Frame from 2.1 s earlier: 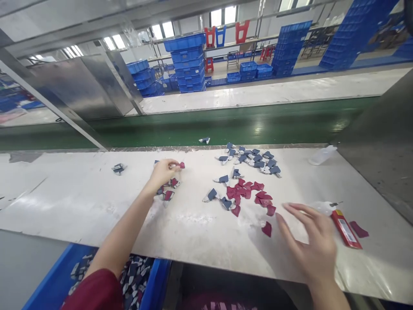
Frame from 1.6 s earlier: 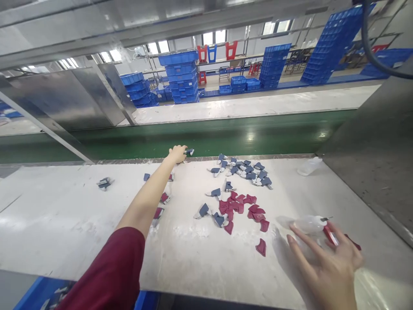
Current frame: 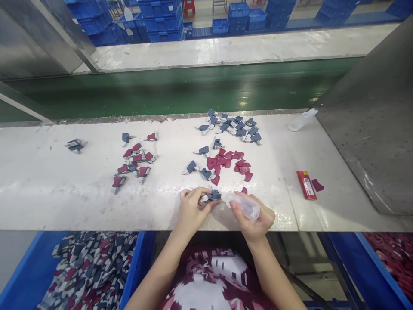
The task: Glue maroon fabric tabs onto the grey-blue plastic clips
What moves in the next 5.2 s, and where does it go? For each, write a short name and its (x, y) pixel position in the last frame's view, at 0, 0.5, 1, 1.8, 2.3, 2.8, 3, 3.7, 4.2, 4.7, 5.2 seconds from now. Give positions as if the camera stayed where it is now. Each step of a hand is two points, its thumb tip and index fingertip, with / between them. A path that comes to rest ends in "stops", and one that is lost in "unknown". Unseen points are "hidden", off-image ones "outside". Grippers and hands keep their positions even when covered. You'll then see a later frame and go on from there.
translucent glue bottle: (244, 206) (243, 203) (251, 206) (239, 207) (239, 205) (293, 175) (296, 174) (282, 171) stops
grey-blue plastic clip: (214, 195) (214, 195) (213, 196) (210, 196) (210, 195) (211, 195) (210, 197) (203, 195) (189, 188) (206, 188) (212, 188)
maroon fabric tab: hidden hidden hidden hidden hidden hidden hidden (227, 163) (216, 181) (211, 191) (214, 190)
left hand: (216, 200)/(211, 196) (215, 200)/(211, 196) (216, 200)/(211, 196) (214, 201)/(211, 196) (216, 201)/(211, 196) (215, 200)/(210, 197) (215, 201)/(209, 197) (208, 197)/(207, 191) (199, 189)/(197, 180) (208, 194)/(207, 181) (214, 195)/(211, 184)
right hand: (232, 201)/(236, 195) (232, 197)/(235, 193) (240, 199)/(240, 197) (229, 201)/(229, 197) (229, 199)/(230, 195) (282, 176)/(306, 184) (278, 171)/(308, 174) (226, 162)/(226, 160) (221, 178)/(226, 179) (217, 189)/(221, 188) (220, 192)/(221, 191)

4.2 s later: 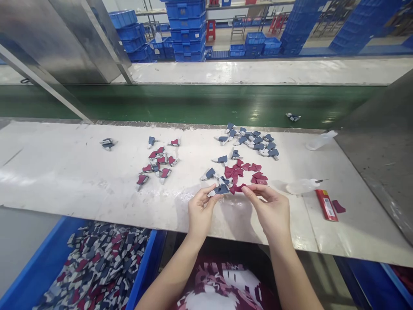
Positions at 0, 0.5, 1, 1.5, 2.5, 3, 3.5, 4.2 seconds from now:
grey-blue plastic clip: (221, 189) (234, 191) (237, 192) (239, 195) (243, 197) (242, 199) (245, 211) (241, 201)
maroon fabric tab: (237, 189) (235, 196) (237, 196) (242, 198) (241, 202) (240, 203) (243, 206) (236, 198)
left hand: (220, 194)/(217, 185) (230, 199)/(229, 187) (236, 201)/(233, 190) (239, 201)/(236, 192) (240, 205)/(239, 196) (238, 208)/(240, 196) (239, 208)/(242, 206) (237, 200)/(242, 198)
right hand: (243, 185)/(246, 188) (242, 195)/(244, 195) (244, 198)/(244, 198) (247, 196)/(242, 187) (248, 199)/(241, 192) (245, 198)/(238, 196) (246, 211)/(244, 204) (241, 202)/(234, 197)

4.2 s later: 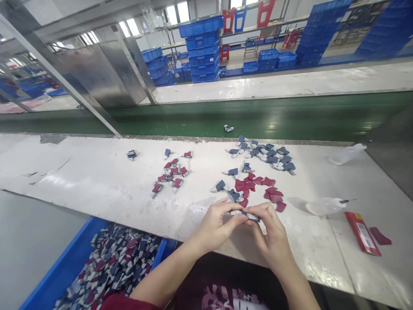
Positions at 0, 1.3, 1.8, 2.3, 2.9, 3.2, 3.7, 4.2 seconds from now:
grey-blue plastic clip: (250, 216) hidden hidden (248, 217) (246, 209) (244, 202) (239, 205) (229, 201)
maroon fabric tab: (246, 213) hidden hidden hidden (250, 203) (248, 202) (242, 210) (226, 205)
grey-blue plastic clip: (228, 128) (201, 130) (204, 142) (209, 159) stops
left hand: (247, 214)/(252, 212) (216, 130)/(212, 126) (216, 152)/(217, 146) (158, 178)/(171, 169) (176, 181)/(184, 177) (238, 206)/(241, 202) (236, 209)/(243, 201) (184, 190)/(180, 184)

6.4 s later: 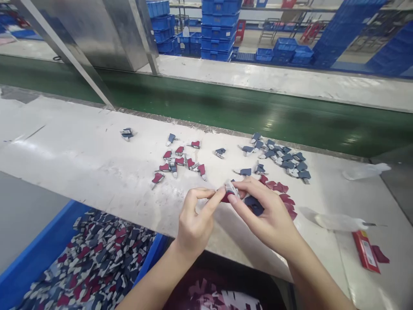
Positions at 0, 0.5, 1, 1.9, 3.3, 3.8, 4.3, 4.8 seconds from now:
translucent glue bottle: (339, 223) (339, 223) (339, 223) (339, 223) hidden (296, 240) (293, 235) (300, 239)
grey-blue plastic clip: (253, 204) (249, 225) (253, 231) (278, 229) (258, 221) stops
grey-blue clip with maroon tab: (229, 192) (229, 210) (229, 213) (191, 185) stops
left hand: (210, 199)/(226, 189) (214, 214)/(229, 207) (219, 218)/(228, 211) (261, 232)/(260, 209) (245, 220)/(245, 215) (242, 218)/(244, 213) (241, 218)/(244, 213) (245, 219)/(245, 214)
right hand: (231, 197)/(227, 188) (233, 209)/(227, 209) (228, 214)/(227, 215) (271, 218)/(249, 210) unknown

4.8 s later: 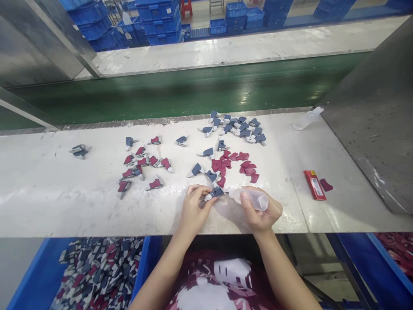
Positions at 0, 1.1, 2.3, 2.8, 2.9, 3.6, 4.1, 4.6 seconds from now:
translucent glue bottle: (252, 199) (239, 199) (245, 199) (297, 175) (294, 175) stops
grey-blue plastic clip: (216, 193) (215, 193) (217, 194) (215, 193) (214, 192) (213, 193) (224, 189) (227, 191)
maroon fabric tab: (254, 178) (254, 178) (254, 178) (254, 178) (254, 178) (258, 177) (226, 196) (226, 197)
left hand: (214, 197)/(213, 193) (213, 198)/(213, 193) (213, 198)/(213, 193) (214, 197)/(213, 193) (213, 196)/(212, 192) (211, 196)/(209, 191) (221, 197)/(219, 188) (225, 200)/(222, 190)
right hand: (242, 193)/(243, 191) (231, 195)/(232, 191) (237, 194)/(237, 193) (286, 177)/(305, 179) (283, 174)/(308, 175) (254, 177)/(255, 177) (230, 194)/(232, 190) (231, 195)/(233, 194)

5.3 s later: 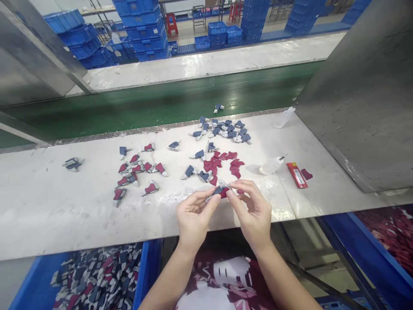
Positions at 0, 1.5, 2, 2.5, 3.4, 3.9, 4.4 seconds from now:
grey-blue plastic clip: (220, 189) (218, 188) (217, 193) (222, 199) (225, 201) (177, 195) (176, 195)
maroon fabric tab: (223, 194) (221, 191) (218, 195) (222, 196) (221, 198) (197, 196) (176, 194)
grey-blue plastic clip: (219, 108) (219, 108) (219, 108) (219, 108) (160, 115) (161, 118) (217, 205)
left hand: (219, 197)/(215, 190) (217, 195)/(214, 189) (221, 202)/(218, 190) (219, 199)/(220, 190) (167, 121)/(161, 116) (163, 121)/(161, 117) (214, 193)/(217, 196)
right hand: (229, 193)/(226, 185) (227, 187)/(217, 187) (222, 187)/(219, 193) (223, 201)/(221, 195) (226, 200)/(223, 199) (180, 204)/(172, 206) unknown

